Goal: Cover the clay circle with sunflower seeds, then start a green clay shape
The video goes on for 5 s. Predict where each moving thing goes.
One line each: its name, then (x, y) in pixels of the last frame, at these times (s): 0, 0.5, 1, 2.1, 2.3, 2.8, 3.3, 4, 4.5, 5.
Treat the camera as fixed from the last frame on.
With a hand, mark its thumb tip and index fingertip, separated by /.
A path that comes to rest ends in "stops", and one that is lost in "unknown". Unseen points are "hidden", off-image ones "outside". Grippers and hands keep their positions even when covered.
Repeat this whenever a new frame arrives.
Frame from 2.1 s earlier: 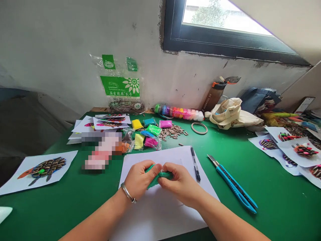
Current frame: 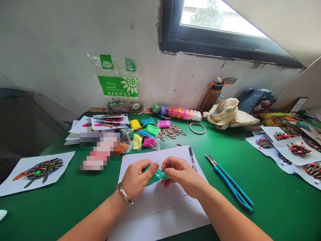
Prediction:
green clay packet: (155, 176) (154, 176) (155, 175) (152, 173) (151, 173) (150, 173) (152, 177) (153, 179) (139, 137) (139, 148)
green clay piece: hidden hidden hidden (170, 170) (169, 170) (172, 171) (173, 174) (170, 175) (182, 165) (174, 155)
left hand: (158, 163)/(156, 174) (159, 165)/(156, 175) (158, 164)/(156, 173) (156, 159)/(153, 169) (156, 158)/(154, 168) (162, 168)/(158, 173) (164, 173)/(160, 178) (167, 178)/(162, 181) (147, 131)/(143, 131) (162, 149)/(164, 149)
right hand: (163, 172)/(163, 171) (164, 176)/(164, 173) (169, 176)/(166, 171) (163, 177)/(162, 172) (164, 174)/(164, 174) (166, 175)/(160, 175) (166, 180)/(160, 182) (159, 180)/(163, 172) (176, 149)/(171, 158) (174, 152)/(168, 150)

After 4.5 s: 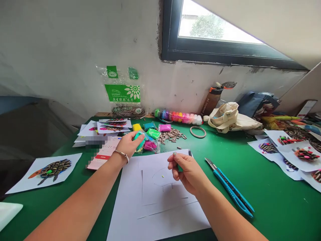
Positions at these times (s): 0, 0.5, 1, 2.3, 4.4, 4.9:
green clay packet: (140, 141) (140, 150) stops
green clay piece: (180, 167) (172, 158) (154, 170) (155, 172) hidden (161, 164)
left hand: (147, 135)/(144, 135) (160, 151)/(162, 152) (146, 153)/(156, 158) (158, 160)/(161, 158) (140, 155)/(159, 150) (160, 160)/(162, 159)
right hand: (173, 152)/(169, 161) (171, 155)/(167, 153) (148, 167)/(144, 155) (158, 165)/(154, 154) (138, 195)/(140, 158) (168, 152)/(164, 140)

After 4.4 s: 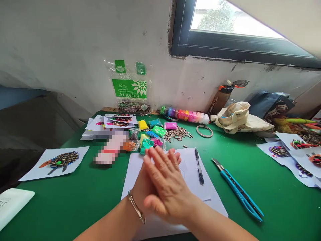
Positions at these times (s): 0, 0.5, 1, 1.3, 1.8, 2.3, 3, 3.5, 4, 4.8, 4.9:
green clay piece: hidden (169, 161) (169, 157) (167, 163) (171, 165) (172, 168) (174, 166) (172, 165) (173, 168) (175, 167) (174, 169)
left hand: (149, 151)/(167, 147) (169, 157)/(171, 156) (171, 158)/(172, 156) (177, 166)/(175, 167) (178, 166)/(175, 172) (178, 166)/(173, 173) (178, 165)/(175, 170) (178, 164)/(172, 172) (175, 159)/(175, 175) (178, 168)/(173, 176) (179, 170)/(174, 177)
right hand: (147, 191)/(150, 153) (177, 149)/(173, 137) (170, 158)/(168, 151) (171, 161)/(171, 165) (173, 164)/(174, 169) (173, 163)/(174, 171) (173, 165)/(175, 170) (173, 165)/(176, 173) (174, 165)/(174, 170) (173, 165)/(172, 168) (173, 165)/(174, 171)

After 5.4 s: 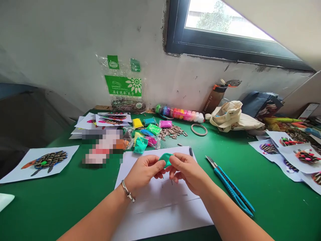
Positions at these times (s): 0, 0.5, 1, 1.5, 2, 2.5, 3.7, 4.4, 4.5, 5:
green clay piece: (166, 160) (166, 163) (166, 166) (163, 166) (168, 164) (168, 166) (169, 164) stops
left hand: (170, 162)/(165, 170) (171, 162)/(165, 169) (171, 163)/(165, 171) (172, 169)/(166, 173) (172, 165)/(169, 169) (170, 163)/(166, 171) (171, 166)/(169, 165) (173, 170)/(169, 175) stops
right hand: (168, 159)/(168, 166) (165, 165)/(167, 169) (166, 170)/(167, 174) (168, 166)/(168, 172) (173, 157)/(170, 171) (168, 167)/(167, 172) (170, 160)/(170, 166) (171, 158)/(171, 166) (171, 159)/(169, 165) (172, 156)/(169, 164)

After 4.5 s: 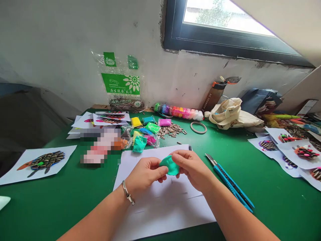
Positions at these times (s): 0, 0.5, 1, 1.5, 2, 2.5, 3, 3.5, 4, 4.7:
green clay piece: (170, 165) (170, 164) (168, 163) (168, 163) (167, 161) (165, 159) (162, 157) (160, 157) (163, 157) (160, 157)
left hand: (171, 170)/(167, 174) (173, 168)/(169, 175) (172, 168)/(167, 172) (171, 166)/(171, 170) (170, 165)/(169, 169) (169, 161)/(168, 168) (167, 158)/(167, 162) (165, 157)/(166, 162) (168, 160)/(168, 163) (163, 154)/(162, 155)
right hand: (170, 157)/(169, 163) (171, 154)/(168, 163) (171, 154)/(170, 165) (169, 158)/(170, 169) (171, 156)/(171, 168) (168, 163)/(167, 164) (172, 151)/(168, 155) (168, 154)/(165, 173) (168, 158)/(165, 158) (164, 162)/(163, 166)

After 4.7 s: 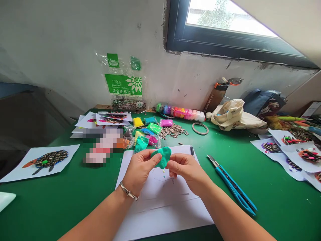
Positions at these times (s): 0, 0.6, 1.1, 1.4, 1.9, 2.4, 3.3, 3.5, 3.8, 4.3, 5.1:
green clay piece: (162, 157) (161, 158) (161, 158) (164, 160) (165, 162) (166, 165) (169, 170) (167, 173) (169, 170) stops
left hand: (165, 154)/(165, 155) (165, 155)/(165, 154) (165, 155)/(164, 155) (167, 157)/(167, 157) (168, 157)/(167, 158) (171, 160)/(170, 163) (171, 159)/(167, 172) (169, 157)/(167, 171) (169, 168)/(167, 169) (168, 169)/(166, 163) (168, 168)/(168, 162)
right hand: (166, 163)/(165, 167) (165, 163)/(165, 169) (167, 161)/(164, 161) (172, 157)/(172, 163) (174, 157)/(176, 163) (173, 157)/(174, 165) (172, 160)/(168, 161) (170, 162)/(170, 163) (168, 161)/(168, 161) (165, 166)/(166, 168) (165, 166)/(167, 171)

